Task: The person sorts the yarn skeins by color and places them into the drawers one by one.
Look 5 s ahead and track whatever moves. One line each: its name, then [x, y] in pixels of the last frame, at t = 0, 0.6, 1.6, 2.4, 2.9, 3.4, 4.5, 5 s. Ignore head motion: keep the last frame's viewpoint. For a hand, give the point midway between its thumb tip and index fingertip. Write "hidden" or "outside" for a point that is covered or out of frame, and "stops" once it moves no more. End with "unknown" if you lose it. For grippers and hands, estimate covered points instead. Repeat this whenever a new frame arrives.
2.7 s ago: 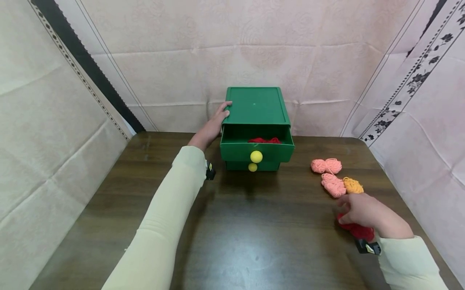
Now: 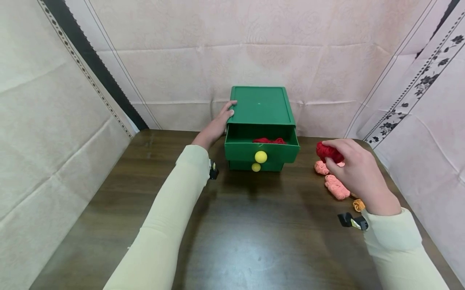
red yarn skein: [330, 152] [318, 137] [299, 124] [286, 126] [281, 129] [278, 130] [270, 132] [262, 131]
right hand: [324, 152] [316, 137] [297, 126] [282, 130] [276, 133] [274, 134] [270, 137] [269, 138]

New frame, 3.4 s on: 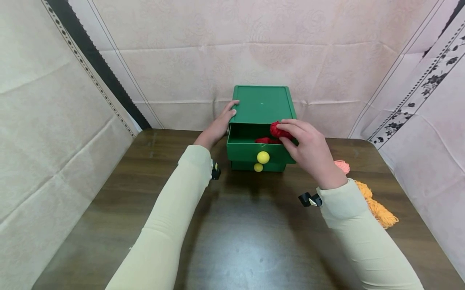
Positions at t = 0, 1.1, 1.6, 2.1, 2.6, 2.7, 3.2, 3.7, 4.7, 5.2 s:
red yarn skein: [280, 130] [272, 132] [265, 132] [265, 132] [265, 132] [265, 132] [265, 132] [265, 132] hidden hidden
top green drawer with yellow knob: [264, 145] [264, 145] [264, 145] [264, 145] [264, 146] [264, 146] [264, 143] [264, 137] [264, 132] [264, 132]
right hand: [277, 134] [273, 137] [272, 139] [270, 151] [260, 164] [260, 164] [259, 158] [260, 150] [260, 139] [259, 139]

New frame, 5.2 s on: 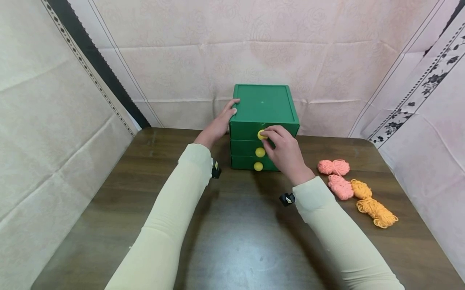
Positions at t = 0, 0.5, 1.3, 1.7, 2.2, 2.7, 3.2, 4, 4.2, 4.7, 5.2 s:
middle green drawer with yellow knob: [261, 149] [261, 149] [261, 149] [262, 149] [261, 150] [262, 152] [261, 155] [262, 157] stops
right hand: [259, 138] [261, 138] [259, 154] [256, 155] [255, 156] [255, 158] [255, 162] [256, 166] [256, 167] stops

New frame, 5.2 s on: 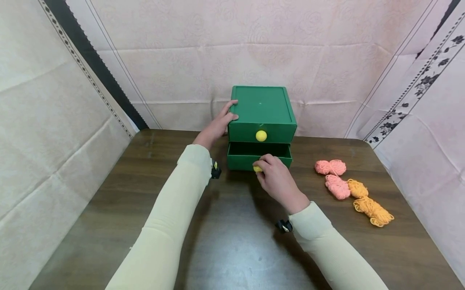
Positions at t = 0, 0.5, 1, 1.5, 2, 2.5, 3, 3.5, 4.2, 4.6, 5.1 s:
right hand: [253, 171] [253, 173] [253, 176] [254, 176] [261, 171] [276, 164] [290, 158] [301, 159] [309, 162] [314, 164] [318, 168]

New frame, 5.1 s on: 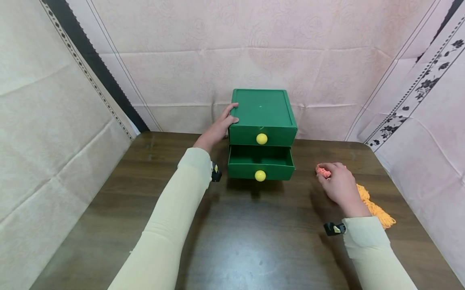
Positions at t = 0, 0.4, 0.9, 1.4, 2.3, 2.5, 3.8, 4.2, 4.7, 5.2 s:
pink yarn skein: [340, 190] [340, 190] [340, 190] [336, 187] [334, 189] [333, 188] [318, 169] [314, 165] [309, 161] [302, 157]
right hand: [319, 171] [323, 175] [327, 179] [328, 181] [328, 187] [327, 187] [313, 169] [309, 166] [305, 162] [298, 159]

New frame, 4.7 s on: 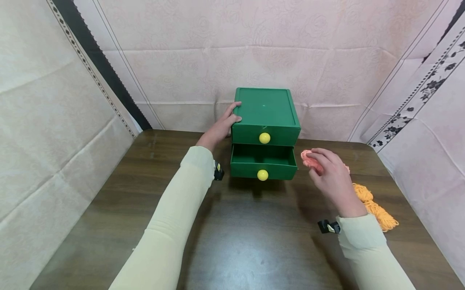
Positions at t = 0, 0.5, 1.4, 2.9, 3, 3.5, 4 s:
pink yarn skein: [312, 161] [305, 157] [290, 154] [279, 163] stops
right hand: [308, 162] [301, 159] [287, 158] [290, 158] [293, 157] [303, 154] [309, 156]

